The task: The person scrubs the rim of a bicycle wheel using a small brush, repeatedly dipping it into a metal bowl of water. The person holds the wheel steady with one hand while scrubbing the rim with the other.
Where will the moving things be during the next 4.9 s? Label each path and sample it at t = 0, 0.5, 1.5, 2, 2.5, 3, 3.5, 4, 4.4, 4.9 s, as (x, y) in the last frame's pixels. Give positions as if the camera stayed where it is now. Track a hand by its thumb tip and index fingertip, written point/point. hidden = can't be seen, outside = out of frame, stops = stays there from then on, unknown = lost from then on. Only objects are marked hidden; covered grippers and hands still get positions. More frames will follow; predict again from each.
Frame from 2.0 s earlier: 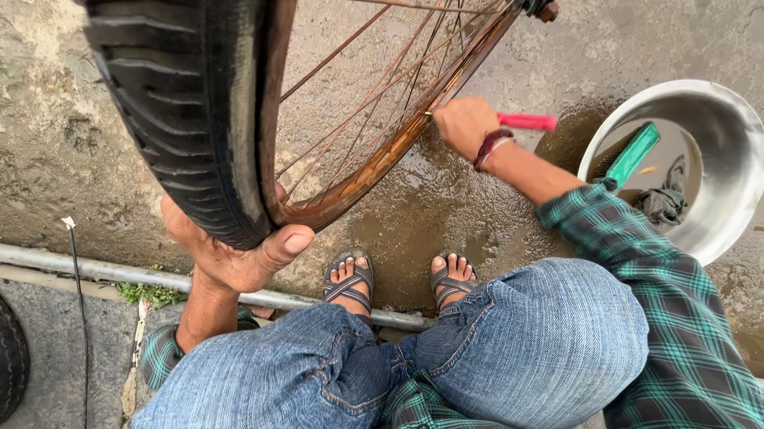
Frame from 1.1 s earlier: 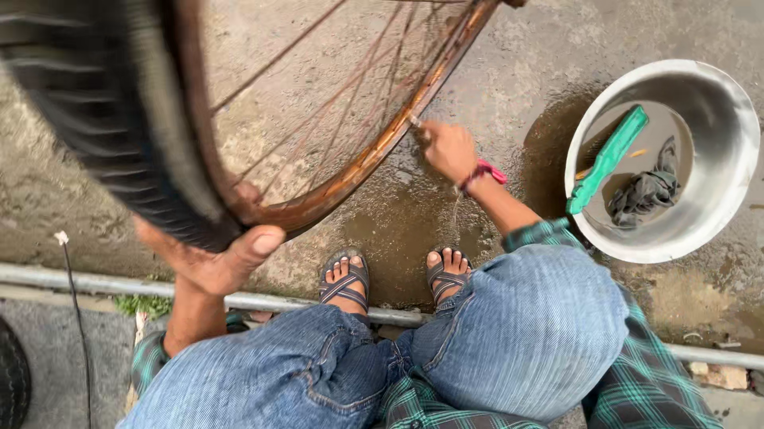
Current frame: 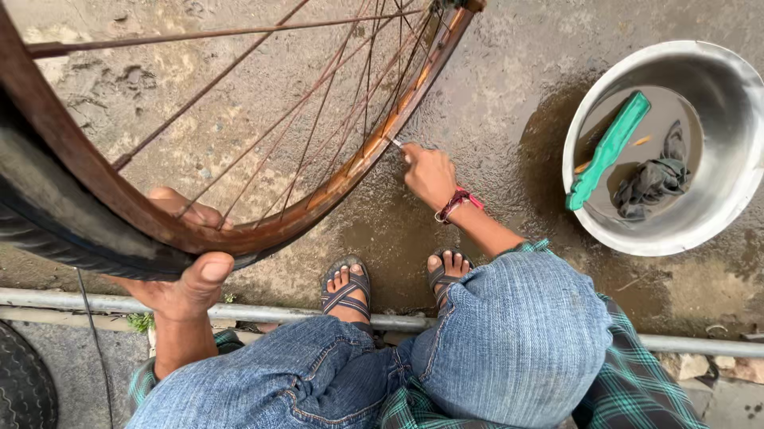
bicycle wheel with rusty rim: (239, 101) (236, 98) (240, 89) (239, 90) (219, 96) (231, 99) (237, 92) (257, 91) (278, 80) outside
small red-handled brush: (436, 174) (434, 171) (457, 130) (459, 131) (467, 127) (460, 141) (462, 140) (473, 112) (480, 84) (480, 120)
left hand: (225, 242)/(121, 192) (220, 241)/(120, 197) (217, 251)/(177, 214) (217, 254)/(172, 212) (234, 251)/(156, 199) (228, 256)/(168, 206) (234, 248)/(158, 201) (265, 238)/(243, 209) (280, 225)/(251, 209) (278, 265)/(243, 253)
right hand: (422, 150)/(407, 135) (421, 150)/(408, 138) (430, 125)/(424, 120) (432, 127)/(426, 117) (425, 115)/(426, 107) (433, 127)/(429, 119) (433, 129)/(424, 112) (429, 106)/(432, 100) (427, 88)/(433, 92) (429, 130)/(427, 126)

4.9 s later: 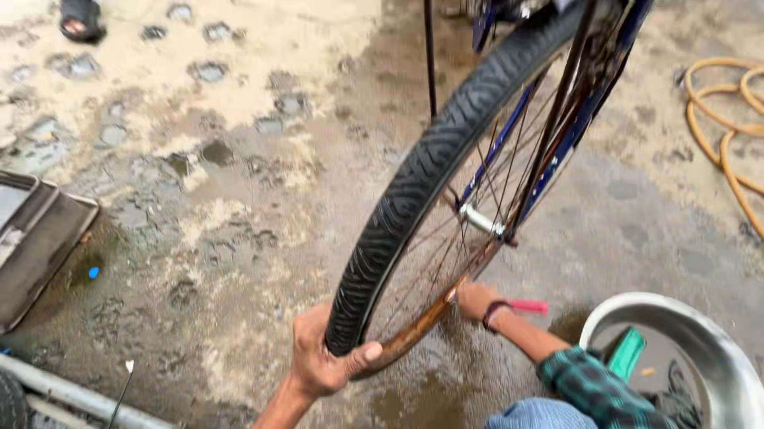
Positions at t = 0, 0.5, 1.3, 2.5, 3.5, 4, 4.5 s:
bicycle wheel with rusty rim: (472, 197) (480, 228) (484, 229) (381, 232) (485, 261) (481, 231) (385, 227)
small red-handled brush: (504, 303) (529, 352) (517, 324) (501, 298) (470, 298) (456, 298) (489, 332)
left hand: (379, 346)/(348, 339) (376, 370)/(354, 361) (380, 364)/(359, 352) (350, 339)/(329, 320) (369, 357)/(349, 342) (367, 338)/(343, 322) (334, 335)/(313, 311)
right hand: (460, 304)/(459, 301) (492, 329)/(489, 320) (482, 311)/(482, 310) (465, 298)/(467, 294) (429, 274)/(431, 266) (450, 302)/(453, 294) (465, 310)/(464, 310)

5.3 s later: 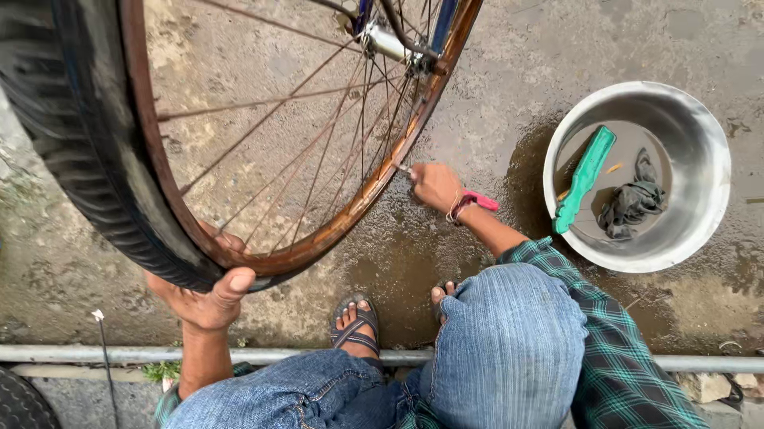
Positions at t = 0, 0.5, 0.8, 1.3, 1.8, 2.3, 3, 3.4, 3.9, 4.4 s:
bicycle wheel with rusty rim: (263, 119) (255, 125) (255, 140) (258, 135) (260, 137) (257, 132) (258, 121) (263, 122) (260, 121) (256, 120)
small red-handled brush: (449, 187) (448, 182) (451, 175) (456, 169) (452, 174) (456, 168) (466, 165) (459, 166) (458, 166) (466, 154)
left hand: (248, 271)/(208, 236) (236, 273)/(168, 234) (226, 278)/(162, 241) (227, 276)/(166, 245) (223, 279)/(160, 241) (225, 275)/(168, 238) (231, 282)/(174, 238) (228, 278)/(164, 235) (221, 275)/(157, 232) (227, 274)/(158, 233)
right hand: (424, 177)/(421, 173) (423, 175)/(418, 168) (426, 173)/(420, 165) (428, 171)/(423, 165) (425, 172)/(420, 166) (428, 170)/(421, 160) (435, 155)/(430, 146) (439, 148)/(433, 139) stops

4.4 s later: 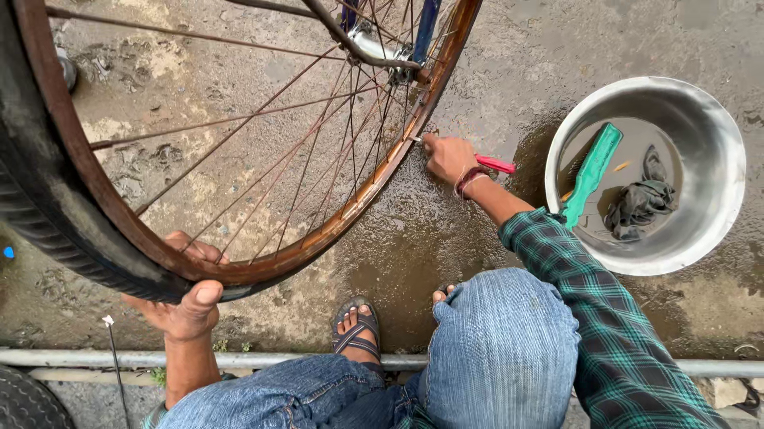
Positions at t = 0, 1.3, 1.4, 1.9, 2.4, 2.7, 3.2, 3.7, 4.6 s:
bicycle wheel with rusty rim: (245, 131) (249, 130) (250, 133) (254, 135) (251, 132) (241, 136) (245, 135) (286, 138) (281, 143)
small red-handled brush: (466, 155) (469, 144) (462, 157) (474, 153) (475, 147) (472, 140) (474, 142) (478, 117) (479, 174)
left hand: (218, 286)/(150, 246) (224, 281)/(181, 248) (232, 278)/(190, 245) (239, 282)/(207, 244) (241, 281)/(206, 242) (234, 280)/(204, 249) (234, 281)/(201, 248) (282, 283)/(263, 265) (311, 293)/(261, 255)
right hand: (436, 148)/(433, 141) (429, 140)/(432, 138) (429, 138)/(431, 138) (437, 136)/(442, 141) (438, 143)/(444, 142) (437, 148)/(433, 139) (435, 149)/(436, 141) (427, 123)/(436, 129) (439, 170)/(435, 168)

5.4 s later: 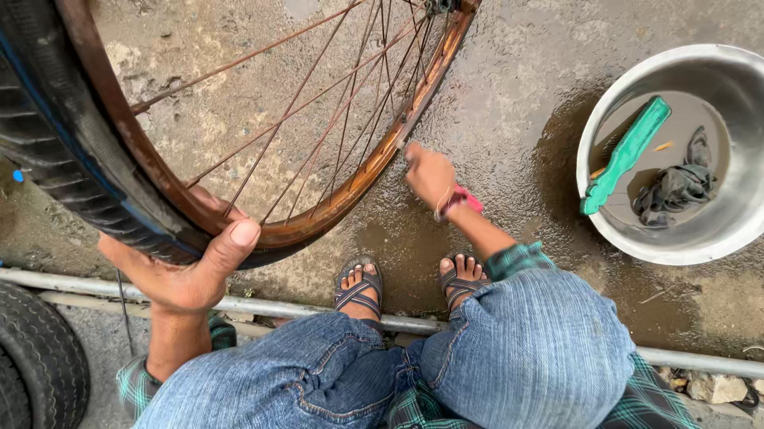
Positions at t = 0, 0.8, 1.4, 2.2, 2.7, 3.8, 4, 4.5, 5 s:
bicycle wheel with rusty rim: (245, 101) (241, 101) (236, 95) (231, 104) (238, 113) (269, 115) (268, 120) (267, 117) (247, 117)
small red-handled brush: (442, 178) (452, 173) (438, 187) (460, 156) (464, 157) (485, 122) (483, 130) (477, 150) (465, 157)
left hand: (248, 216)/(200, 199) (255, 215)/(224, 210) (253, 207)/(219, 203) (245, 222)/(207, 206) (257, 226)/(223, 211) (278, 215)/(252, 211) (286, 222)/(256, 219) (279, 222)/(253, 220) (261, 234)/(221, 211)
right hand: (414, 161)/(408, 159) (420, 170)/(410, 159) (418, 177)/(407, 165) (429, 148)/(425, 127) (432, 140)/(428, 120) (428, 125)/(435, 129) (431, 134)/(433, 125) (436, 143)/(432, 127) (432, 166)/(430, 140)

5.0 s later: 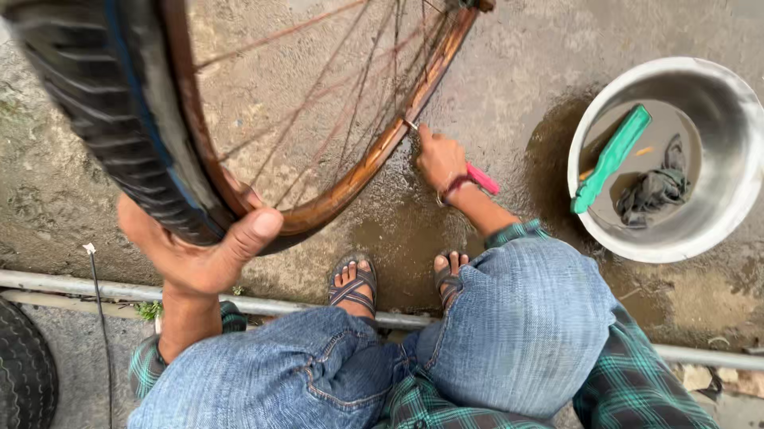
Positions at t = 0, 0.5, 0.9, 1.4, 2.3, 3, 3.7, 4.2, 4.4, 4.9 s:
bicycle wheel with rusty rim: (263, 95) (261, 90) (291, 79) (289, 72) (258, 92) (248, 94) (250, 90) (253, 96) (249, 95) (237, 92)
small red-handled brush: (454, 157) (441, 162) (460, 195) (617, 177) (437, 163) (430, 167) (427, 167) (446, 177) (447, 162) (433, 165)
left hand: (272, 212)/(232, 189) (266, 202)/(228, 181) (231, 217)/(196, 208) (188, 220)/(172, 203) (273, 207)/(238, 194) (268, 210)/(229, 187) (254, 214)/(200, 176) (258, 219)/(192, 173) (255, 217)/(176, 166) (245, 212)/(196, 179)
right hand: (421, 165)/(420, 140) (421, 160)/(418, 141) (439, 191)/(426, 165) (618, 165)/(624, 170) (424, 154)/(412, 142) (422, 161)/(411, 141) (414, 168)/(404, 146) (425, 166)/(416, 141) (426, 158)/(416, 132) (424, 162)/(414, 131)

